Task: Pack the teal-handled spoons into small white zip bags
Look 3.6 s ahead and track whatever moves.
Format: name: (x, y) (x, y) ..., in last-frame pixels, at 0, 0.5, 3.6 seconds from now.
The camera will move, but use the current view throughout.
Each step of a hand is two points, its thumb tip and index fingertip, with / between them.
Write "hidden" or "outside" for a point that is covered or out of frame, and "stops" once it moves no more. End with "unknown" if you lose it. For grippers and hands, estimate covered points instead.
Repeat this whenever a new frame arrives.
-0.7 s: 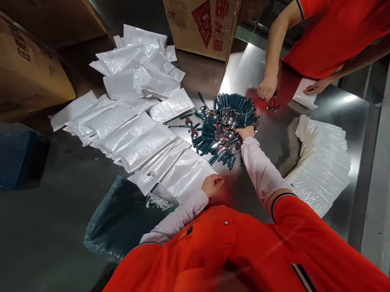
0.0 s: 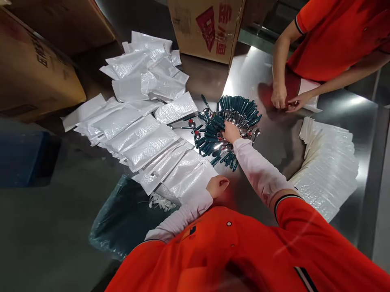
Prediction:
bunch of teal-handled spoons: (226, 130) (231, 133) (221, 192)
right hand: (224, 132)/(223, 127) (226, 129)/(228, 126) (214, 193)/(220, 184)

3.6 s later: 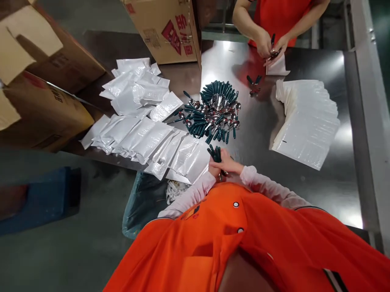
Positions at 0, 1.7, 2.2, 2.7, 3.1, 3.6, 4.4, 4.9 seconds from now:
bunch of teal-handled spoons: (217, 160) (215, 151) (215, 146) (216, 146) (211, 143) (212, 145) (212, 146) (213, 148)
right hand: (210, 161)/(215, 154) (230, 139)/(228, 139) (222, 158)/(226, 156) (225, 158)/(227, 156) (222, 154)/(222, 156) (222, 156)/(222, 166) (231, 148)/(228, 155) (220, 163)/(221, 149)

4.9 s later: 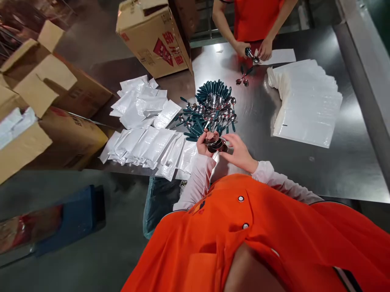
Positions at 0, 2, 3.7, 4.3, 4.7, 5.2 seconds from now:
bunch of teal-handled spoons: (211, 140) (213, 138) (231, 144) (245, 147) (231, 150) (227, 146)
white padded bag: hidden hidden (306, 125) (279, 135) (265, 133) (266, 143)
left hand: (205, 129)/(206, 132) (231, 138)/(223, 136) (236, 149)/(236, 145) (243, 152)/(243, 149) (235, 149)/(235, 147) (236, 150)/(233, 144)
right hand: (219, 153)/(218, 139) (227, 133)/(226, 137) (277, 122)/(279, 118) (266, 145)/(263, 144) (247, 148)/(244, 147) (240, 150)/(239, 140)

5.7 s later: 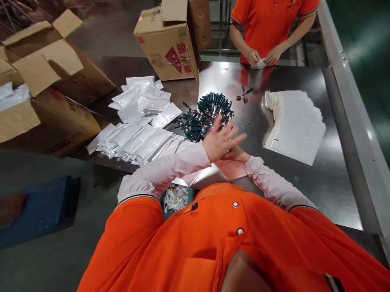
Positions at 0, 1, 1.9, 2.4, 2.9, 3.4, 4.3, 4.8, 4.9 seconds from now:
bunch of teal-handled spoons: (221, 160) (224, 170) (222, 162) (231, 167) hidden hidden hidden hidden hidden
white padded bag: (230, 168) (226, 176) (225, 172) (232, 173) (231, 155) (231, 167) (223, 161) (200, 161) (201, 162)
left hand: (230, 143)/(243, 133) (216, 168)/(214, 165) (185, 130)/(190, 128) (226, 171)/(226, 170) (222, 152)/(224, 153) (222, 155)/(222, 151) (223, 151)/(220, 152) (199, 159)/(192, 149) (195, 157)/(188, 148)
right hand: (215, 156)/(218, 147) (232, 173)/(230, 173) (231, 163)/(234, 168) (238, 169)/(235, 166) (244, 157)/(238, 154) (240, 155)/(238, 153) (236, 149)/(236, 148) (215, 151)/(219, 152) (214, 146)/(217, 147)

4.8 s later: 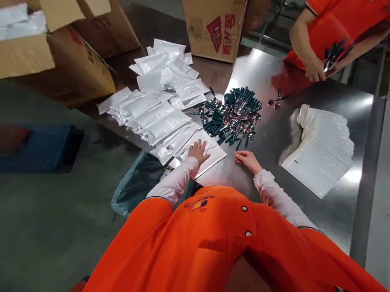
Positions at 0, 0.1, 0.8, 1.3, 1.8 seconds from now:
bunch of teal-handled spoons: hidden hidden (223, 120) (226, 123) (242, 110)
left hand: (210, 156)/(206, 143) (207, 153)/(203, 141) (168, 169)/(165, 167) (169, 167)/(167, 167) (178, 154)/(171, 151)
right hand: (233, 156)/(235, 157) (233, 149)/(234, 150) (224, 126)/(223, 117) (227, 127)/(224, 120) (235, 109)/(237, 109)

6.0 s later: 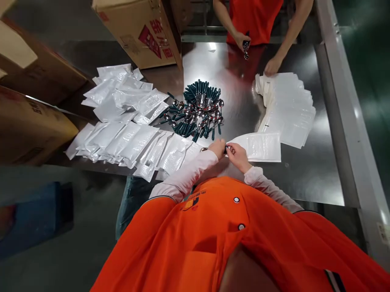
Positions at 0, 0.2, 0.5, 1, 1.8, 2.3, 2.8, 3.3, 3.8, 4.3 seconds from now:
white padded bag: (255, 148) (250, 150) (241, 157) (231, 160) (216, 164) (215, 163) (216, 160) (215, 162) (220, 161) hidden
left hand: (222, 153)/(222, 144) (221, 153)/(225, 145) (218, 147)/(219, 142) (221, 147)/(233, 136) (212, 149)/(214, 147) (212, 138)/(212, 140) (209, 146)/(206, 146) (207, 145)/(208, 147) (218, 164)/(217, 155) unknown
right hand: (228, 148)/(226, 145) (224, 151)/(223, 147) (223, 155)/(223, 142) unknown

